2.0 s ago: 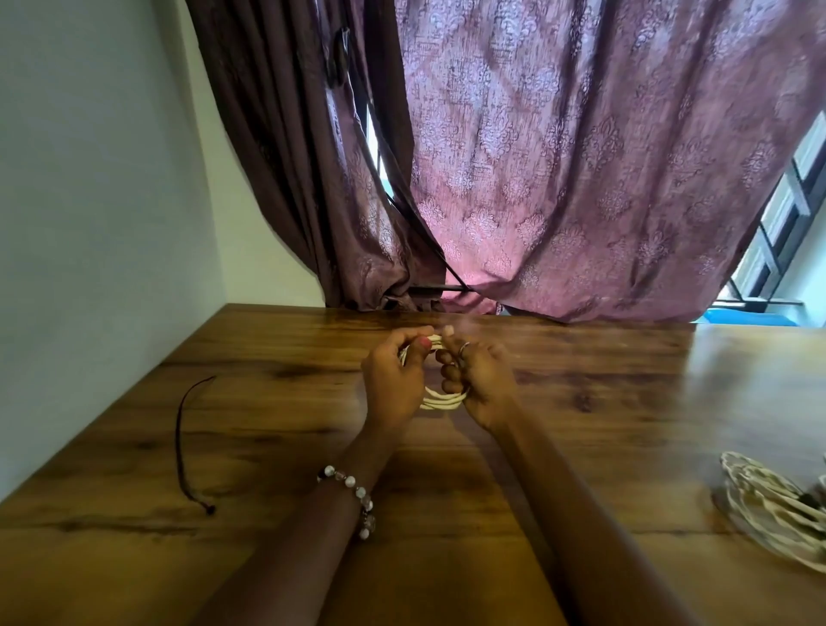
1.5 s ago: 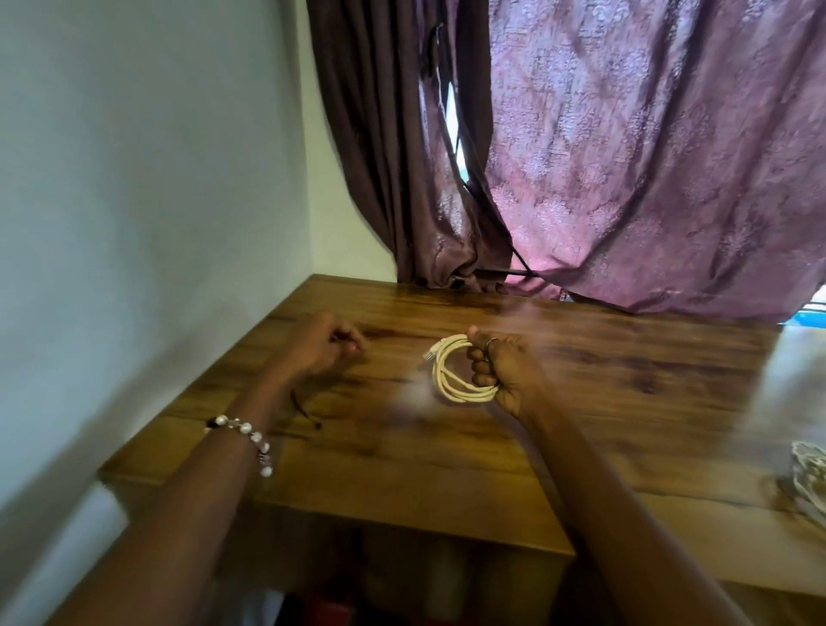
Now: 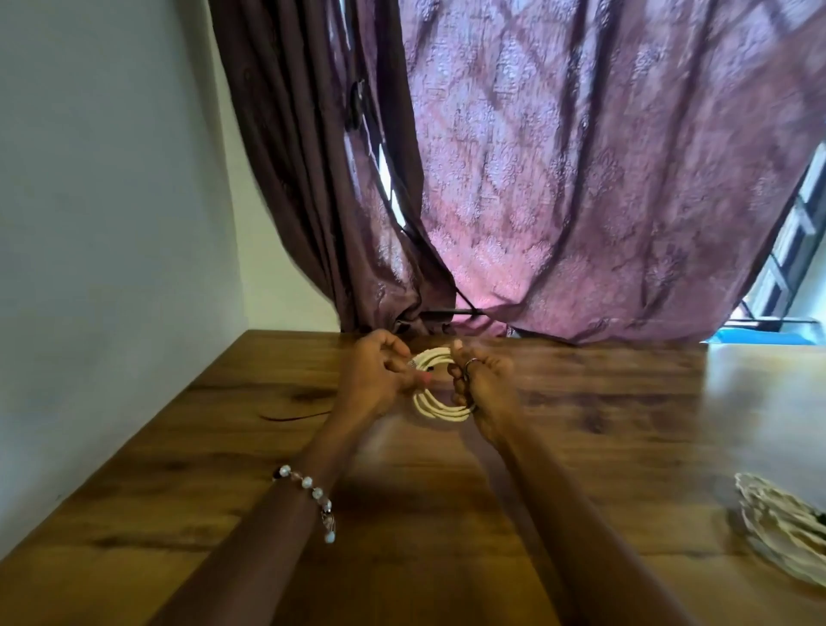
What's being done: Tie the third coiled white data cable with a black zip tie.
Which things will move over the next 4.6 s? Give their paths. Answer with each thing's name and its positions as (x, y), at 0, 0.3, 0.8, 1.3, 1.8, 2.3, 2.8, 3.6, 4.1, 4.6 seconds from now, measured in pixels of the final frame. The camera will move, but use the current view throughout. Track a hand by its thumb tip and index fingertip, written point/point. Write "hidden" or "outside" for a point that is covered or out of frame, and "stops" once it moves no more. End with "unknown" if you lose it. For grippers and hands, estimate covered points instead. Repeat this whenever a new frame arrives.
coiled white data cable: (439, 387) (457, 374) (454, 390) (453, 406) (461, 396) (465, 387) (469, 392) (451, 402) stops
black zip tie: (323, 413) (363, 400) (365, 413) (377, 438) (456, 402) (470, 388) (470, 392) (429, 394) (437, 405) (432, 411)
left hand: (430, 385)/(409, 359) (458, 378)/(434, 355) (451, 365)/(427, 349) (443, 362)/(430, 352) (435, 402)/(446, 395) (473, 418)/(477, 406) (459, 415)/(477, 409) (413, 347)/(421, 349) (436, 353)/(447, 361) (442, 359)/(444, 376)
right hand: (455, 343)/(448, 363) (473, 339)/(472, 359) (451, 347)/(441, 358) (444, 349)/(435, 368) (469, 362)/(466, 351) (473, 362)/(474, 351) (478, 364)/(478, 355) (459, 357)/(451, 348) (459, 360)/(452, 354) (462, 359)/(454, 359)

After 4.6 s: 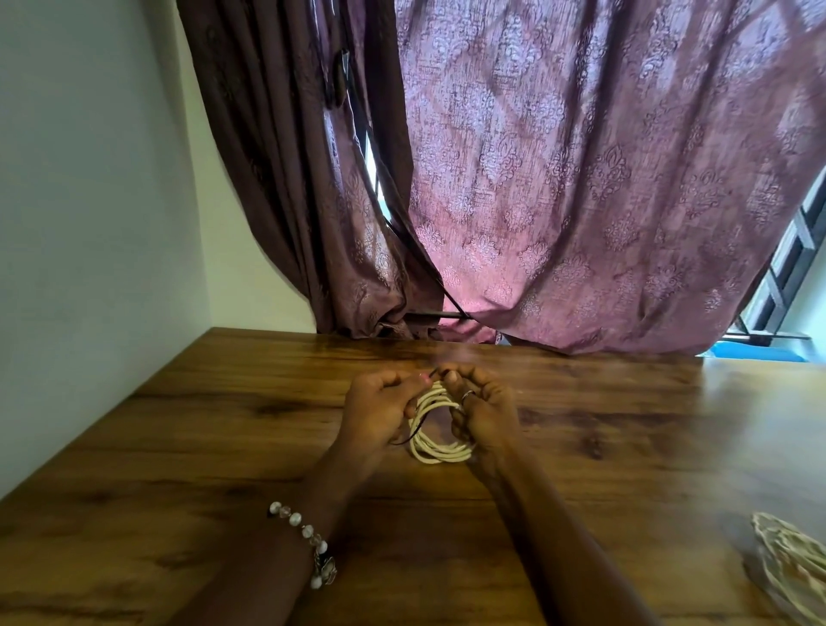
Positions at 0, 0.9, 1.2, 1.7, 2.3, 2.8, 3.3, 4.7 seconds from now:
right hand: (448, 376)/(438, 375) (444, 385)/(443, 375) (441, 388)/(444, 373) (440, 381)/(431, 369) (439, 380)/(426, 377) stops

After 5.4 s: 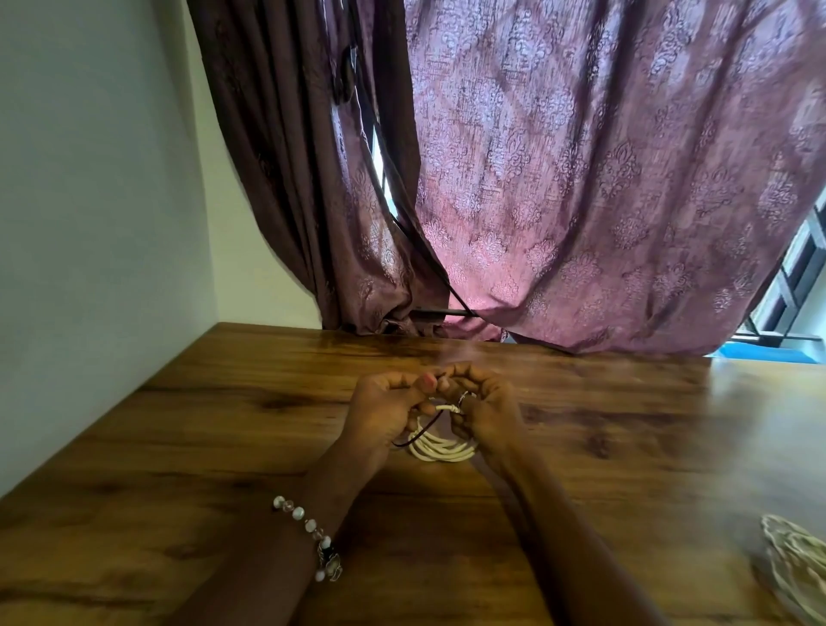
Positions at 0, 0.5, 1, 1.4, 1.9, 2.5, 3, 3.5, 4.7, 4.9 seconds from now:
coiled white data cable: (440, 439) (446, 446) (441, 449) (443, 458) (458, 448) (451, 426) (455, 436) (454, 458) (453, 466) (440, 447)
black zip tie: (417, 436) (425, 440) (430, 410) (412, 386) (453, 366) (469, 347) (459, 348) (485, 377) (473, 398) (446, 389)
left hand: (435, 372)/(437, 389) (444, 372)/(449, 376) (410, 344)/(419, 351) (342, 324)/(351, 330) (461, 394)/(449, 371) (455, 391)/(406, 332) (459, 380)/(459, 375) (469, 393)/(472, 393) (455, 413)/(460, 420) (428, 394)/(436, 402)
right hand: (438, 382)/(437, 381) (440, 383)/(430, 385) (429, 391)/(426, 394) (423, 402)/(422, 406) (456, 379)/(444, 386) (460, 364)/(453, 367) (447, 369)/(444, 367) (491, 363)/(482, 361) (490, 350)/(481, 352) (463, 356)/(452, 352)

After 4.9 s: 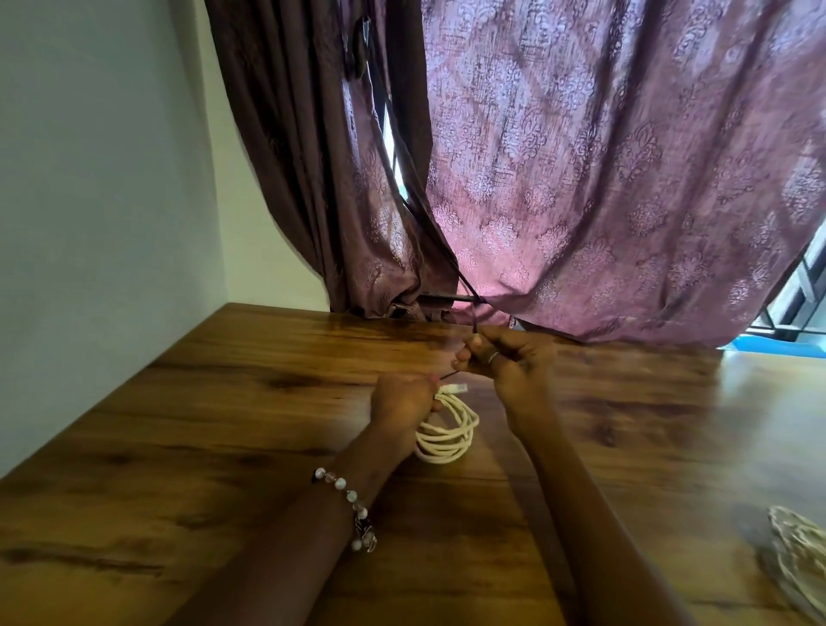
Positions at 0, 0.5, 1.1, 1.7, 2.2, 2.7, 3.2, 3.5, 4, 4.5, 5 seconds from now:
coiled white data cable: (445, 430) (429, 420) (444, 414) (452, 423) (464, 422) (442, 410) (427, 392) (428, 391) (449, 403) (448, 420) (459, 420)
black zip tie: (453, 373) (444, 360) (436, 405) (469, 379) (481, 357) (457, 350) (441, 405) (427, 380) (451, 364) (462, 381) (474, 376)
left hand: (435, 378)/(442, 386) (434, 375)/(430, 378) (447, 383)/(449, 365) (468, 398)/(469, 369) (472, 385)/(474, 394) (447, 371)/(447, 355) (432, 357)/(433, 348) (432, 363)/(428, 349) (445, 367)/(450, 351) (462, 392)/(462, 369) (473, 394)/(471, 374)
right hand: (471, 340)/(460, 336) (445, 378)/(435, 379) (471, 363)/(450, 377) (467, 383)/(461, 366) (476, 356)/(472, 360) (450, 372)/(452, 362) (448, 392)/(429, 380) (453, 377)/(443, 366) (465, 374)/(439, 377) (468, 379)/(476, 351) (478, 362)/(476, 350)

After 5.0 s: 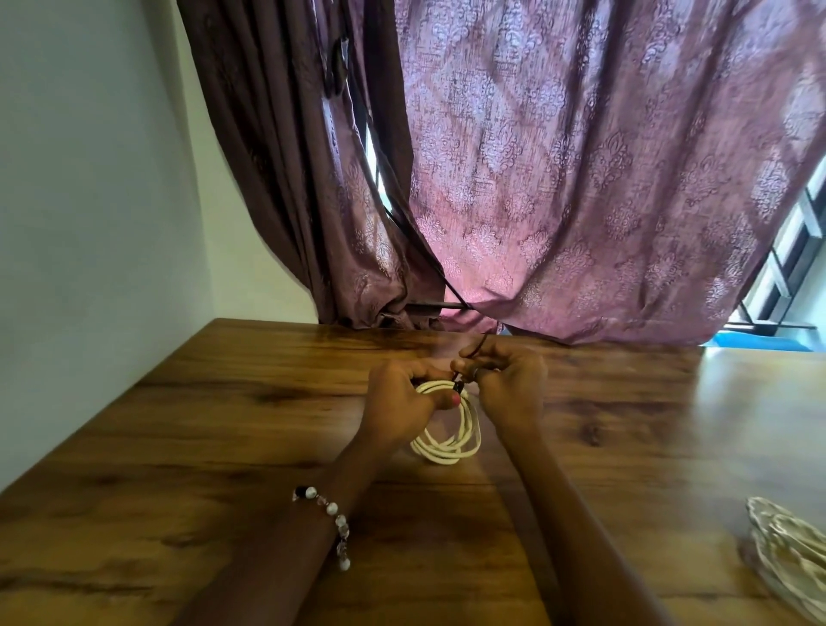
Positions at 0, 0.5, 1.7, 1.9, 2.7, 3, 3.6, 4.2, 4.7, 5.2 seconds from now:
coiled white data cable: (447, 426) (425, 413) (423, 419) (438, 417) (435, 415) (431, 418) (429, 408) stops
black zip tie: (460, 382) (423, 372) (431, 381) (444, 381) (437, 377) (437, 384) (429, 385) (428, 385) (429, 388) (437, 393)
left hand: (460, 400)/(456, 381) (422, 393)/(425, 375) (427, 393)/(436, 364) (448, 394)/(446, 365) (441, 381)/(443, 373) (437, 396)/(437, 379) (425, 399)/(428, 378) (430, 398)/(425, 376) (432, 399)/(430, 374) (435, 405)/(434, 386)
right hand: (464, 368)/(461, 357) (424, 388)/(425, 378) (442, 379)/(438, 374) (450, 374)/(451, 371) (448, 367)/(442, 359) (449, 380)/(440, 366) (449, 382)/(446, 370) (451, 382)/(440, 379) (461, 391)/(441, 385) (468, 388)/(450, 377)

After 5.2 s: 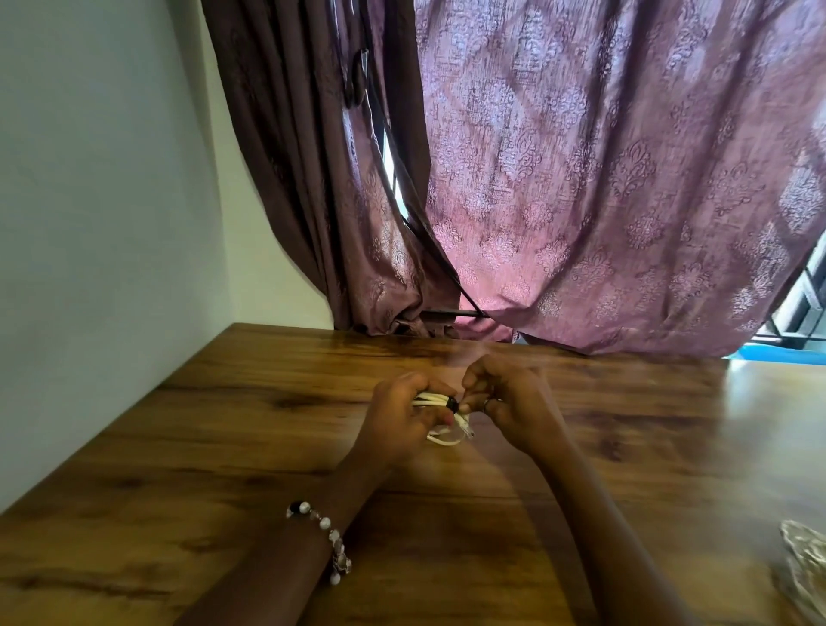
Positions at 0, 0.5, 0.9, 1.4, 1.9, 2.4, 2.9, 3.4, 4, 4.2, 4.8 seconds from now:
coiled white data cable: (444, 421) (449, 420) (447, 420) (446, 417) (447, 420) (448, 424) (442, 420) (448, 418) (451, 425) (441, 421) (461, 430)
black zip tie: (453, 404) (451, 392) (450, 394) (448, 391) (450, 396) (451, 395) (445, 390) (457, 396) (459, 398) (450, 387) (459, 391)
left hand: (451, 416)/(450, 397) (449, 403)/(446, 382) (449, 406)/(444, 384) (448, 404)/(445, 381) (450, 409)/(449, 386) (451, 407)/(447, 386) (446, 401)/(444, 379) (463, 408)/(457, 381) (462, 410)/(460, 384) (451, 395)/(443, 368) (440, 385)/(441, 392)
right hand: (485, 399)/(467, 388) (465, 396)/(467, 383) (474, 391)/(487, 365) (462, 391)/(477, 372) (455, 390)/(478, 333) (464, 392)/(477, 337) (457, 385)/(484, 320) (466, 394)/(461, 391) (464, 402)/(461, 403) (456, 412)/(452, 389) (456, 407)/(453, 381)

